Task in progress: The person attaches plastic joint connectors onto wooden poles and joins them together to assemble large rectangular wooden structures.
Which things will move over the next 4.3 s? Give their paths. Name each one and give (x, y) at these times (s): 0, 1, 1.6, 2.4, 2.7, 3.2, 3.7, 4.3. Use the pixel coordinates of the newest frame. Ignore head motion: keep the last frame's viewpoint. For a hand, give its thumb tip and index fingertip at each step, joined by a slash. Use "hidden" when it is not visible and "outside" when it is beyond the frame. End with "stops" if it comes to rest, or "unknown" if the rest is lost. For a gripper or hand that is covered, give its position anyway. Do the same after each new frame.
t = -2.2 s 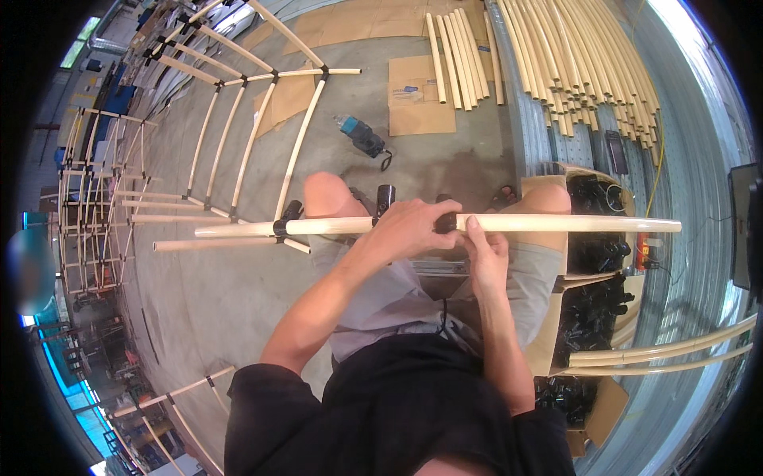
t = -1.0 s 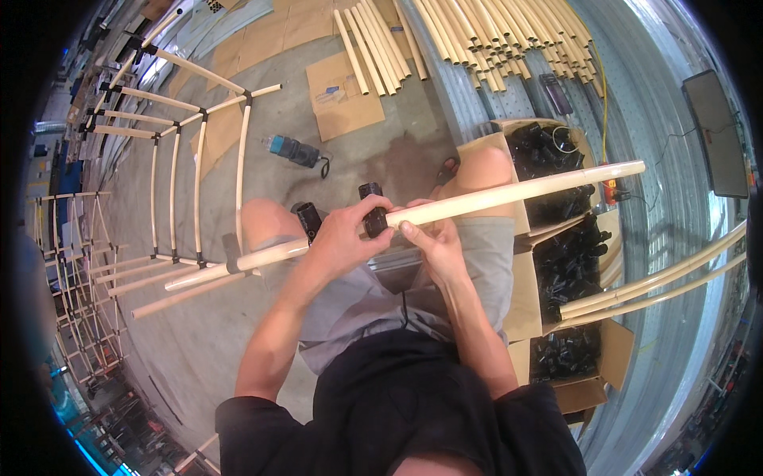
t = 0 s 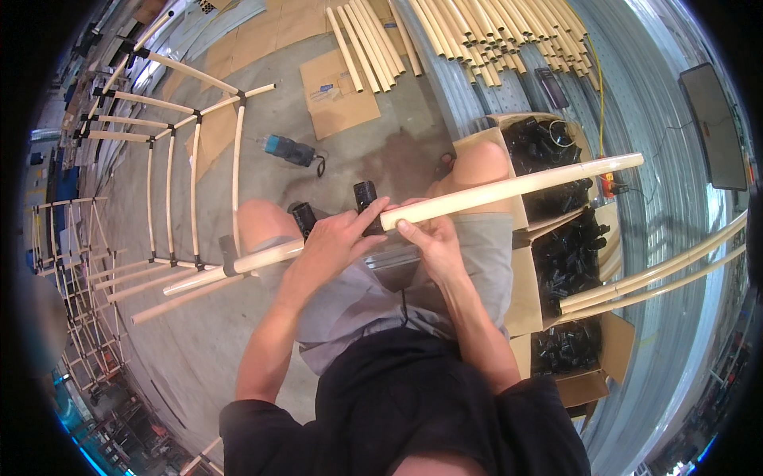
long cream pole: (391, 219) (389, 210) (386, 219) (384, 213) (388, 207) (392, 199) (397, 200) (342, 215)
black joint connector: (370, 211) (369, 214) (369, 217) (364, 219) (374, 218) (379, 212) (383, 215) (399, 206)
left hand: (378, 244)/(384, 197) (370, 229)/(371, 201) (370, 240)/(367, 205) (365, 233)/(367, 207) (369, 230)/(375, 217) (369, 228)/(380, 212) (374, 230)/(383, 211) (387, 227)/(395, 211)
right hand: (401, 222)/(404, 205) (399, 210)/(397, 204) (376, 235)/(379, 209) (373, 236)/(371, 204) (378, 243)/(378, 218) (383, 239)/(391, 225) (385, 244)/(399, 224) (405, 229)/(410, 230)

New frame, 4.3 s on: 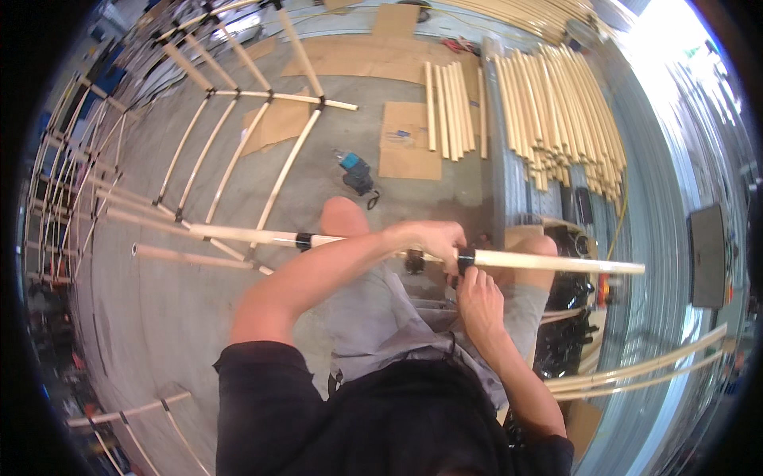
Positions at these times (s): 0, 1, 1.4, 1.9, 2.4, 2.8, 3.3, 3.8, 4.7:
long cream pole: (411, 251) (403, 247) (399, 249) (395, 250) (401, 250) (420, 249) (466, 250) (456, 239) (438, 232)
black joint connector: (465, 261) (473, 256) (471, 257) (470, 256) (472, 255) (466, 255) (447, 247) (437, 239) (416, 241)
left hand: (450, 274)/(455, 263) (456, 271)/(463, 261) (452, 268)/(459, 263) (451, 268)/(459, 264) (451, 268)/(459, 262) (446, 268)/(453, 260) (433, 264)/(439, 257) (426, 256)/(436, 244) (422, 255)/(427, 243)
right hand: (464, 281)/(469, 282) (467, 275)/(476, 273) (465, 273)/(475, 272) (468, 277)/(475, 274) (464, 274)/(472, 276) (465, 276)/(468, 274) (449, 276)/(451, 272) (432, 258)/(437, 261) (516, 410)/(512, 410)

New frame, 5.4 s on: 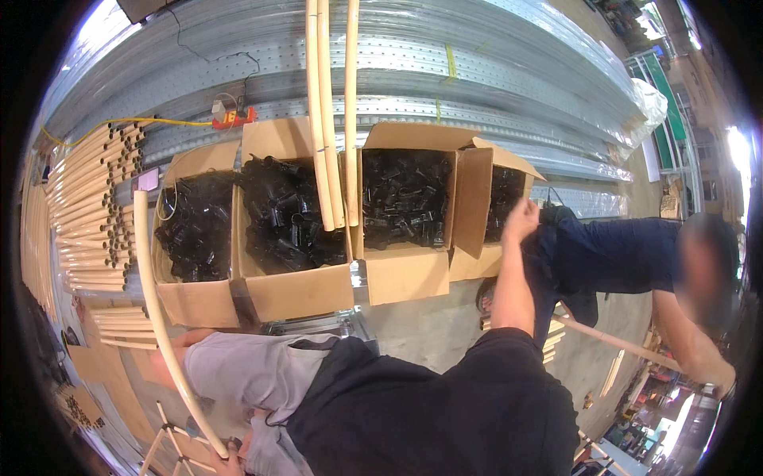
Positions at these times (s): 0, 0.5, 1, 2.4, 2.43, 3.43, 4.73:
long cream pole: (209, 434) (216, 433) (224, 427) (188, 355) (188, 348) (206, 396) (204, 424)
black joint connector: (230, 452) (227, 449) (234, 441) (219, 463) (221, 462) (219, 454) outside
black double-ended joint connector: hidden hidden hidden (187, 162) (186, 162) (172, 175) (143, 189)
left hand: (231, 445)/(220, 440) (237, 463)/(226, 456) (236, 470)/(234, 461) (156, 271)/(149, 258) (155, 259)/(149, 247) (173, 205)/(179, 199) (209, 436)/(207, 438)
right hand: (524, 198)/(521, 201) (480, 197)/(478, 199) (514, 195)/(513, 195) (191, 192)/(200, 178) (190, 188)/(200, 175) (189, 189)/(184, 174) (159, 196)/(139, 177)

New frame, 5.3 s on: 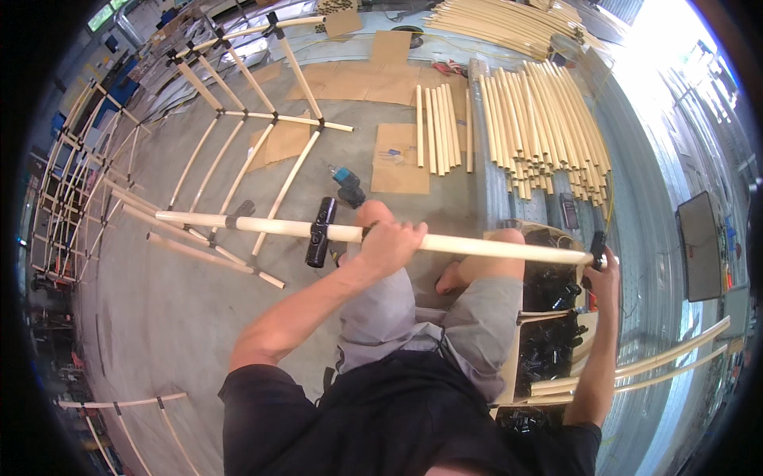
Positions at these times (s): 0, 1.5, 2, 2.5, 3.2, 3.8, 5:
long cream pole: (370, 237) (402, 257) (389, 255) (421, 253) (457, 272) (504, 292) (390, 295)
black joint connector: (330, 236) (296, 227) hidden hidden hidden hidden (330, 246)
black double-ended joint connector: (596, 255) (432, 245) (395, 247) (396, 237) (377, 268) (436, 260) (443, 276)
black joint connector: hidden hidden hidden hidden hidden (532, 414) (580, 308)
left hand: (407, 238)/(407, 231) (383, 267)/(375, 250) (380, 268)/(380, 265) (375, 246)/(356, 246) (453, 273)/(460, 257) (558, 289)/(566, 278) (574, 294)/(584, 286)
right hand: (587, 267)/(599, 245) (434, 275)/(466, 250) (403, 275)/(438, 247) (413, 275)/(439, 255) (520, 415)/(514, 423) (544, 411)/(538, 410) (572, 321)/(584, 316)

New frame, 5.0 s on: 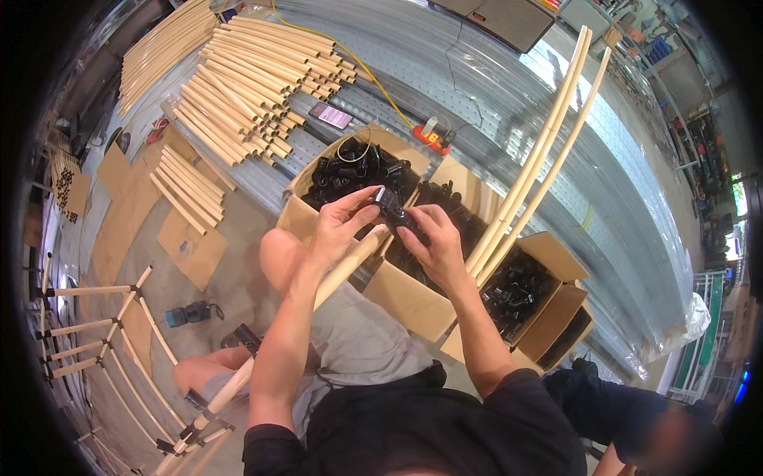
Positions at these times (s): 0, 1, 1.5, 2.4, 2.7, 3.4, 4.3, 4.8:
black joint connector: (395, 211) (399, 207) (402, 212) (393, 185) (389, 180) (389, 191) (398, 193) (402, 190)
left hand: (372, 209)/(377, 186) (389, 195)/(393, 185) (384, 197)/(384, 195) (374, 191)/(383, 179) (376, 201)/(386, 185) (377, 205)/(383, 193) (384, 207)/(390, 197) (388, 205)/(394, 195)
right hand: (400, 231)/(408, 211) (416, 212)/(413, 211) (412, 216)/(410, 196) (395, 190)/(397, 177) (385, 184)/(396, 183) (383, 198)/(389, 183) (388, 199)/(396, 186) (392, 200)/(398, 186)

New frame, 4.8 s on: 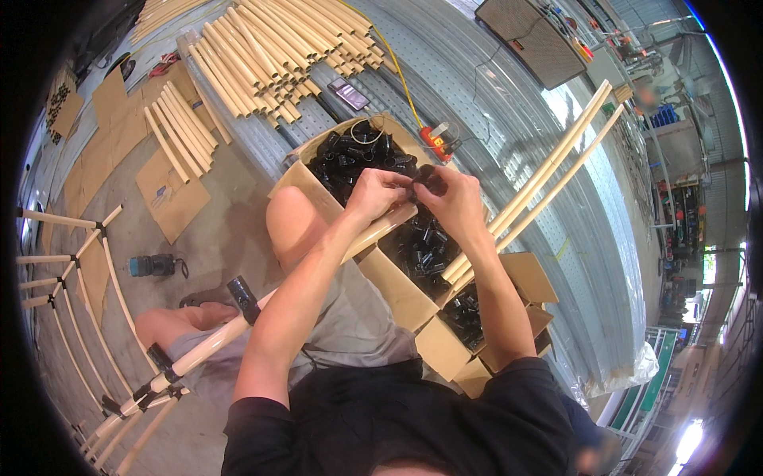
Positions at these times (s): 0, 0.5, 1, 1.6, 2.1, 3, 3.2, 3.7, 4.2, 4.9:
long cream pole: (267, 297) (267, 297) (267, 297) (267, 297) (267, 297) (263, 301) (268, 296) (269, 276) (284, 264) (288, 264)
black joint connector: (162, 362) (162, 362) (162, 362) (162, 362) (162, 362) (157, 371) (162, 373) (167, 370) (169, 358) (173, 373)
black double-ended joint connector: (244, 301) (244, 301) (244, 301) (244, 301) (244, 301) (229, 299) (233, 296) (237, 284) (243, 271) (243, 274)
black joint connector: (426, 181) (423, 192) (421, 193) (420, 191) (420, 193) (397, 192) (404, 188) (412, 167) (424, 153) (393, 159)
left hand: (405, 192)/(411, 184) (410, 186)/(414, 202) (410, 203)/(416, 207) (410, 201)/(419, 207) (406, 205)/(414, 209) (284, 311)/(268, 303) (291, 303)/(277, 297) (298, 282)/(287, 273) (304, 270)/(293, 267) (306, 266)/(293, 261)
right hand: (421, 187)/(427, 176) (418, 199)/(431, 197) (414, 203)/(430, 198) (414, 199)/(426, 199) (411, 200)/(423, 205) (386, 201)/(401, 204) (393, 197)/(405, 201) (399, 173)/(409, 177) (409, 159)/(429, 153) (382, 170)/(405, 173)

